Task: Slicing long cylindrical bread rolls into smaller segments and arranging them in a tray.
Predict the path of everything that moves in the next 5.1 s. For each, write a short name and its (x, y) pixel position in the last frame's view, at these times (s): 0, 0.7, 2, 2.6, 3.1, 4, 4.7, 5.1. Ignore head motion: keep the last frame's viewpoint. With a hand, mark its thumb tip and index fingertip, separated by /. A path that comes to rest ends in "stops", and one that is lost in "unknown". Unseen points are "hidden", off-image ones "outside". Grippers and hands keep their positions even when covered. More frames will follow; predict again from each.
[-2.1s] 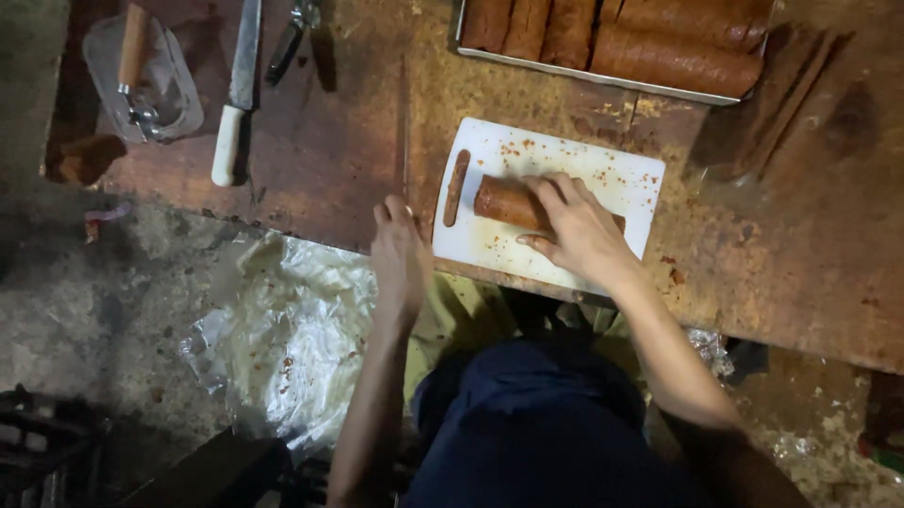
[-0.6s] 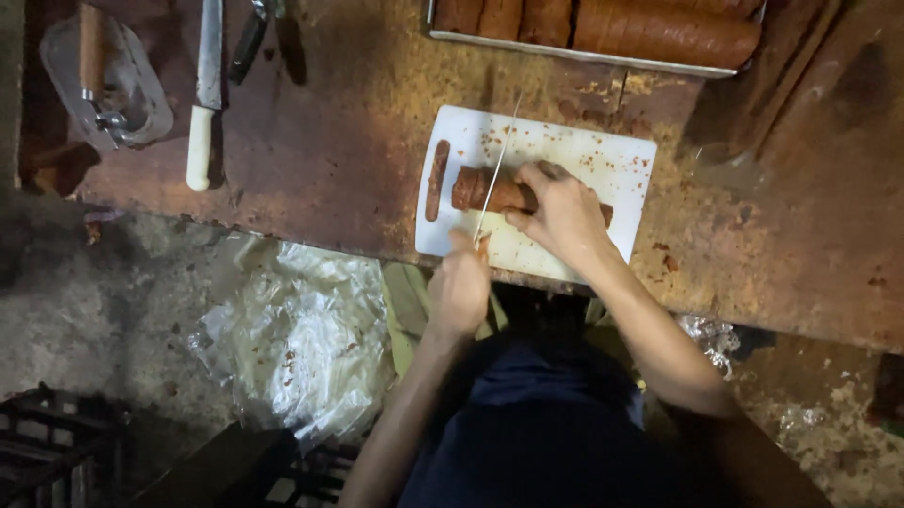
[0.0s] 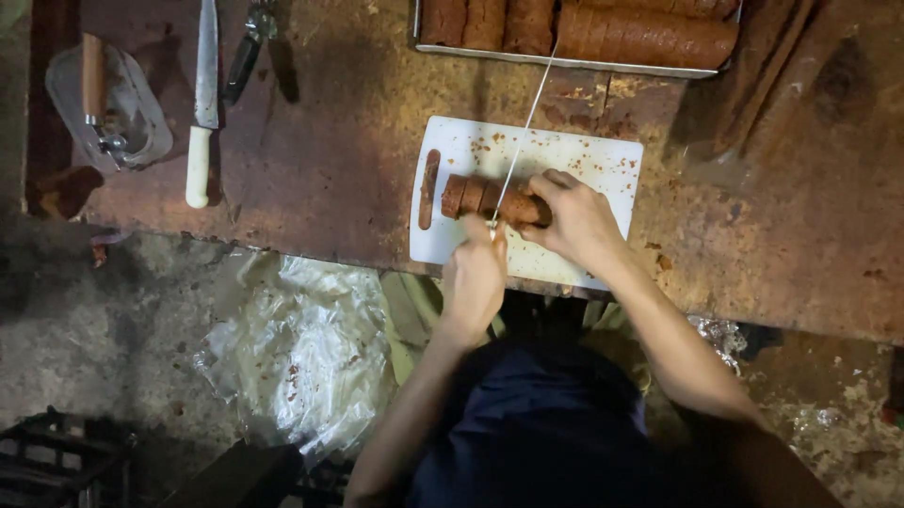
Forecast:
large white-handled knife: (511, 172) (517, 202) (525, 227) (566, 197) (544, 243) (590, 220) (531, 284) (387, 209)
brown bread roll: (517, 206) (522, 208) (524, 203) (526, 209) (532, 210) (542, 211) (544, 210) (531, 206)
left hand: (503, 235)/(483, 241) (507, 260)/(498, 258) (512, 276)/(508, 269) (547, 246)/(535, 246) (522, 299)/(513, 291) (552, 281)/(536, 277) (509, 327)/(487, 341) (410, 227)/(370, 225)
right hand: (522, 233)/(530, 197) (537, 242)/(547, 206) (549, 244)/(562, 214) (564, 250)/(575, 222) (578, 253)/(588, 223) (586, 252)/(600, 219) (605, 252)/(623, 229) (575, 258)/(585, 207)

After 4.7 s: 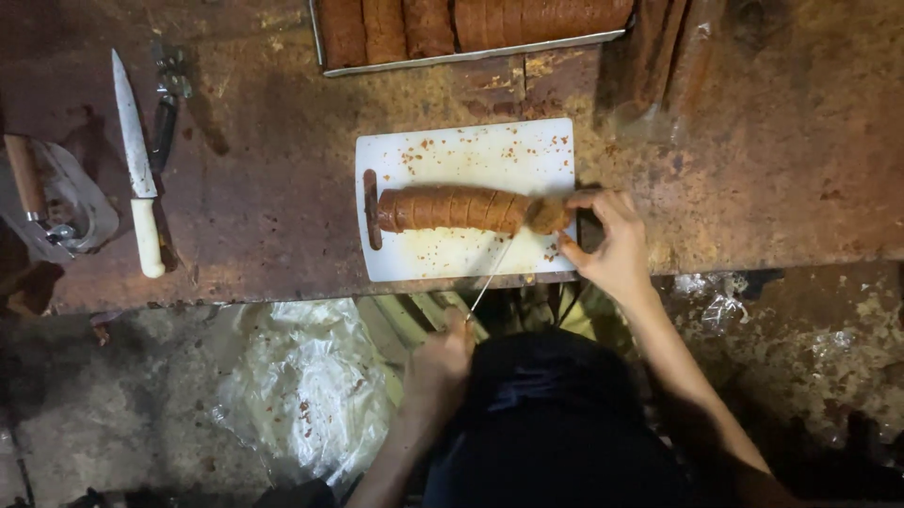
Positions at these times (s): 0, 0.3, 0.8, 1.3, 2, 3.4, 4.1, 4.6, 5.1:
large white-handled knife: (487, 282) (328, 239) (321, 205) (321, 205) (321, 205) (321, 205) (321, 205) (321, 205) (332, 215)
brown bread roll: (472, 210) (459, 208) (438, 174) outside outside hidden hidden hidden hidden
brown bread roll: (694, 56) (694, 56) (694, 56) (694, 56) (712, 27) (537, 172) (500, 206) (490, 199) (487, 199)
clear plastic wrapper: (692, 62) (692, 62) (692, 62) (692, 62) (706, 33) (487, 207) (235, 410) (289, 381) hidden
left hand: (479, 327)/(463, 345) (360, 250)/(321, 257) (435, 211)/(411, 160) outside (334, 101)/(351, 119) (441, 218)/(446, 196) (274, 432)/(270, 429) (306, 373)/(290, 392) (373, 239)/(343, 222)
right hand: (554, 235)/(565, 209) (527, 247)/(523, 195) (503, 214)/(498, 174) outside (668, 36)/outside (554, 137)/(512, 162) (493, 242)/(470, 193) (461, 240)/(441, 189) (442, 239)/(422, 182)

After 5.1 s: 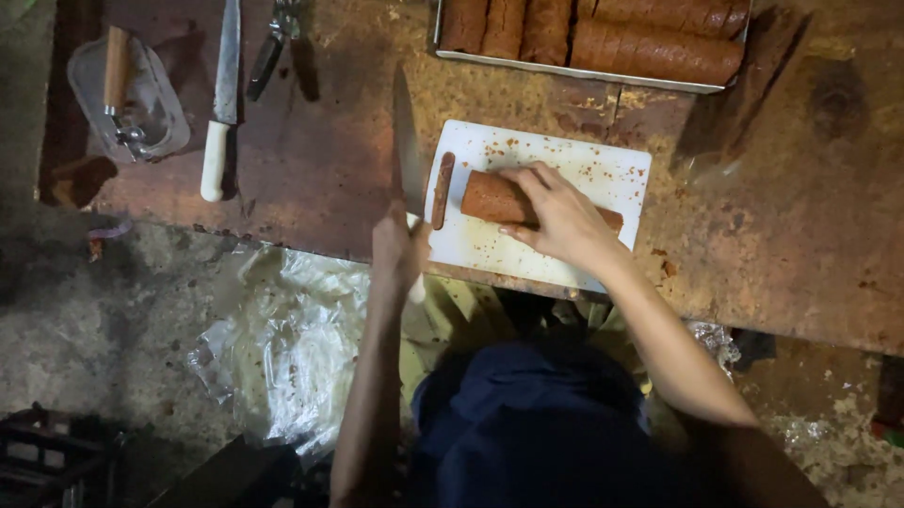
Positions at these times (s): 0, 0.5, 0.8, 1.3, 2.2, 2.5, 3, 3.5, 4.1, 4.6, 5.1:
large white-handled knife: (411, 183) (499, 155) (468, 233) (498, 177) (530, 161) (483, 272) (550, 169) (514, 246) (501, 288) (557, 231) (587, 223)
left hand: (433, 217)/(406, 194) (489, 214)/(475, 221) (466, 280)/(450, 291) (487, 240)/(477, 244) (515, 226)/(500, 230) (481, 323)/(467, 327) (532, 231)/(518, 240) (502, 301)/(485, 299) (490, 328)/(483, 326) (539, 278)/(522, 269) (566, 272)/(545, 270)
right hand: (506, 232)/(503, 175) (495, 230)/(511, 190) (498, 224)/(511, 187) (512, 234)/(524, 193) (524, 237)/(542, 200) (529, 228)/(539, 197) (543, 240)/(557, 204) (560, 249)/(561, 193) (573, 242)/(582, 210) (577, 247)/(593, 224) (587, 257)/(609, 229)

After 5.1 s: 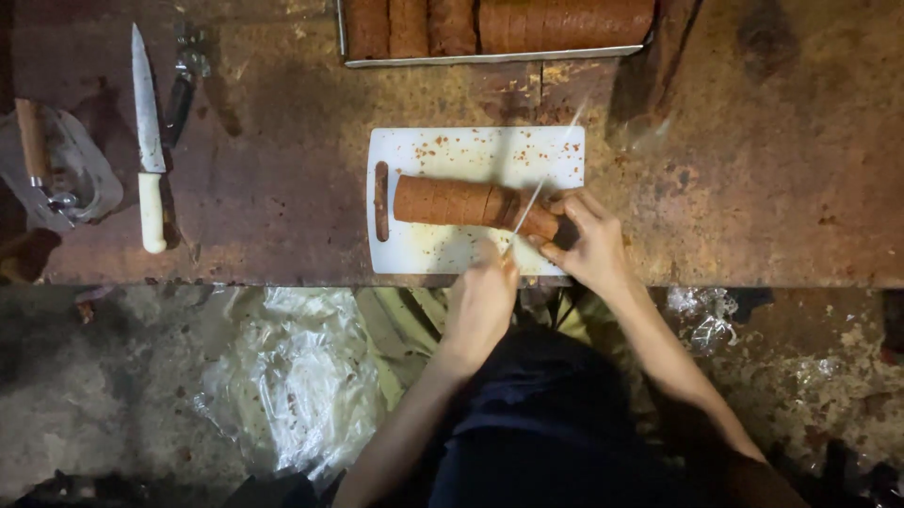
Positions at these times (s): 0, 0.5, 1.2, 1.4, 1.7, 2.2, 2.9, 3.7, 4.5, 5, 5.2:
large white-handled knife: (527, 212) (479, 285) (566, 189) (493, 287) (453, 286) (312, 183) (305, 195) stops
brown bread roll: (476, 205) (478, 200) (483, 205) (482, 210) (475, 222) (463, 209) outside outside hidden hidden hidden
cracked brown bread roll: (671, 56) (671, 56) (671, 56) (671, 56) (671, 56) (671, 56) (671, 56) (675, 78) (529, 160) (500, 209) (500, 208)
clear plastic wrapper: (668, 65) (668, 65) (668, 65) (668, 65) (668, 65) (668, 65) (668, 65) (669, 95) (340, 202) (265, 392) (265, 392)
left hand: (518, 264)/(500, 264) (468, 333)/(462, 333) (535, 243)/(522, 251) (487, 333)/(473, 334) (447, 331)/(422, 308) (376, 248)/(329, 217) outside (453, 138)/(460, 128) (279, 259)/(271, 236) (292, 417)/(308, 423) (280, 349)/(259, 372)
right hand: (535, 245)/(549, 214) (537, 237)/(550, 211) (545, 244)/(552, 214) (550, 247)/(564, 218) (554, 254)/(561, 216) (520, 255)/(520, 196) outside (635, 112)/(660, 105) (516, 191)/(503, 144) (483, 237)/(459, 177) (468, 234)/(454, 182)

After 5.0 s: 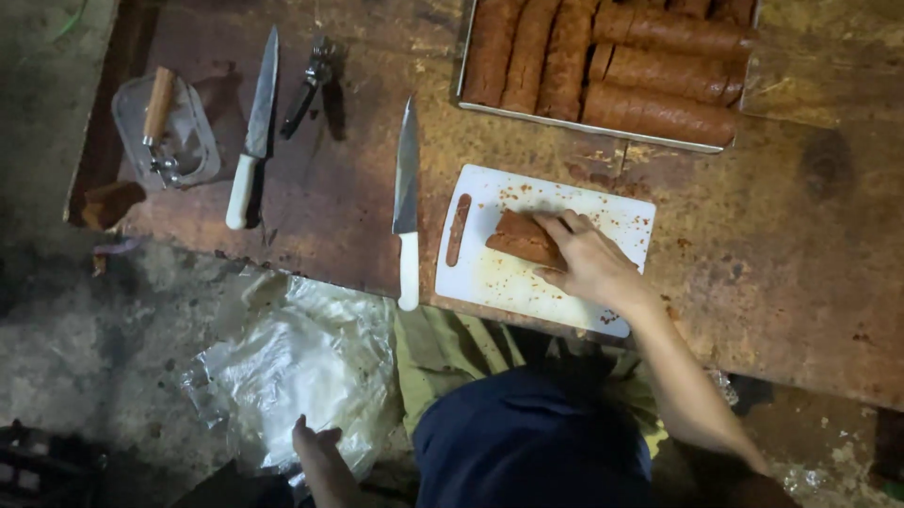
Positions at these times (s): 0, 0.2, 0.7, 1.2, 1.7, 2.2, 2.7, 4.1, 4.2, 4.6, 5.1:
large white-handled knife: (407, 206) (407, 206) (408, 202) (530, 198) (486, 286) (521, 232) (500, 293) (576, 235) (551, 269) (547, 276) (546, 299)
cracked brown bread roll: (558, 251) (559, 250) (555, 244) (556, 248) (549, 250) (548, 245) (546, 242) (541, 246) (544, 242) (545, 242) (537, 250)
left hand: (299, 406)/(310, 415) (315, 335)/(289, 353) (425, 252)/(393, 236) (508, 255)/(493, 260) (467, 333)/(449, 331) (505, 276)/(486, 283) (473, 356)/(457, 343) (551, 274)/(538, 281) (527, 311)/(520, 311) (517, 325)/(496, 322) (516, 347)/(501, 345)
right hand: (542, 272)/(533, 215) (530, 267)/(528, 218) (524, 263)/(527, 232) (525, 262)/(530, 234) (523, 261)/(527, 236) (541, 264)/(544, 231) (533, 255)/(545, 226) (572, 274)/(579, 246) (571, 272)/(580, 245) (584, 277)/(589, 242) (584, 276)/(600, 254)

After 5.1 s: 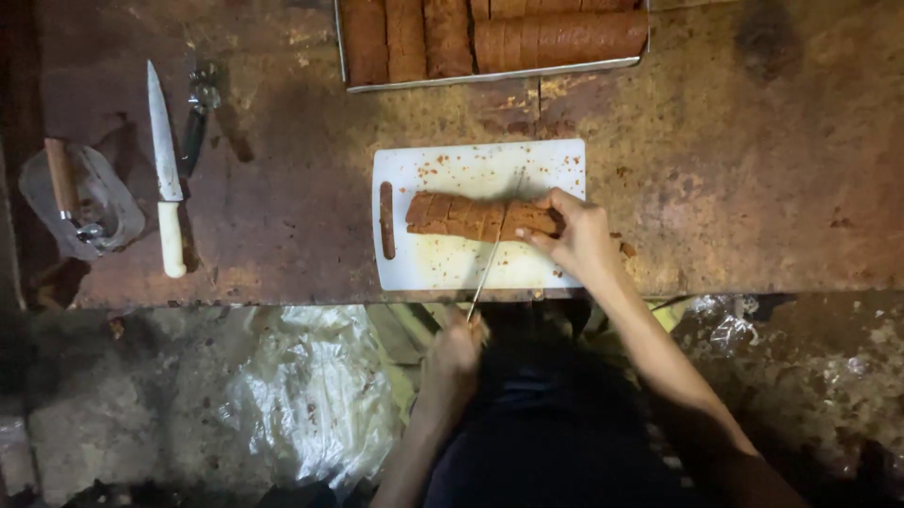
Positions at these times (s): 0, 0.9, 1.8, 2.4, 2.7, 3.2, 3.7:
large white-handled knife: (484, 275) (495, 284) (568, 190) (572, 194) (526, 264) (350, 247) (343, 184)
cracked brown bread roll: (486, 219) (493, 216) (496, 218) (497, 217) (496, 217) (487, 214) (478, 201)
left hand: (481, 325)/(468, 326) (488, 332)/(473, 342) (552, 238)/(534, 247) (551, 249)/(533, 255) (509, 312)/(491, 315) (371, 267)/(345, 270) (459, 226)/(447, 173)
right hand: (531, 237)/(541, 209) (546, 240)/(559, 213) (562, 248)/(569, 221) (561, 249)/(579, 229) (558, 244)/(573, 220) (535, 250)/(534, 186) (501, 229)/(505, 187)

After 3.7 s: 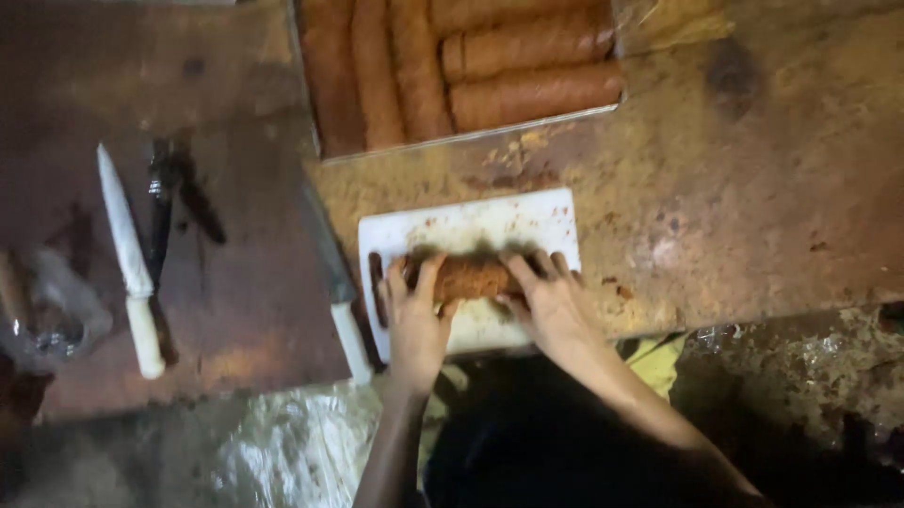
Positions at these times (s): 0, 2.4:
left hand: (458, 303)/(441, 254) (260, 299)/(229, 280)

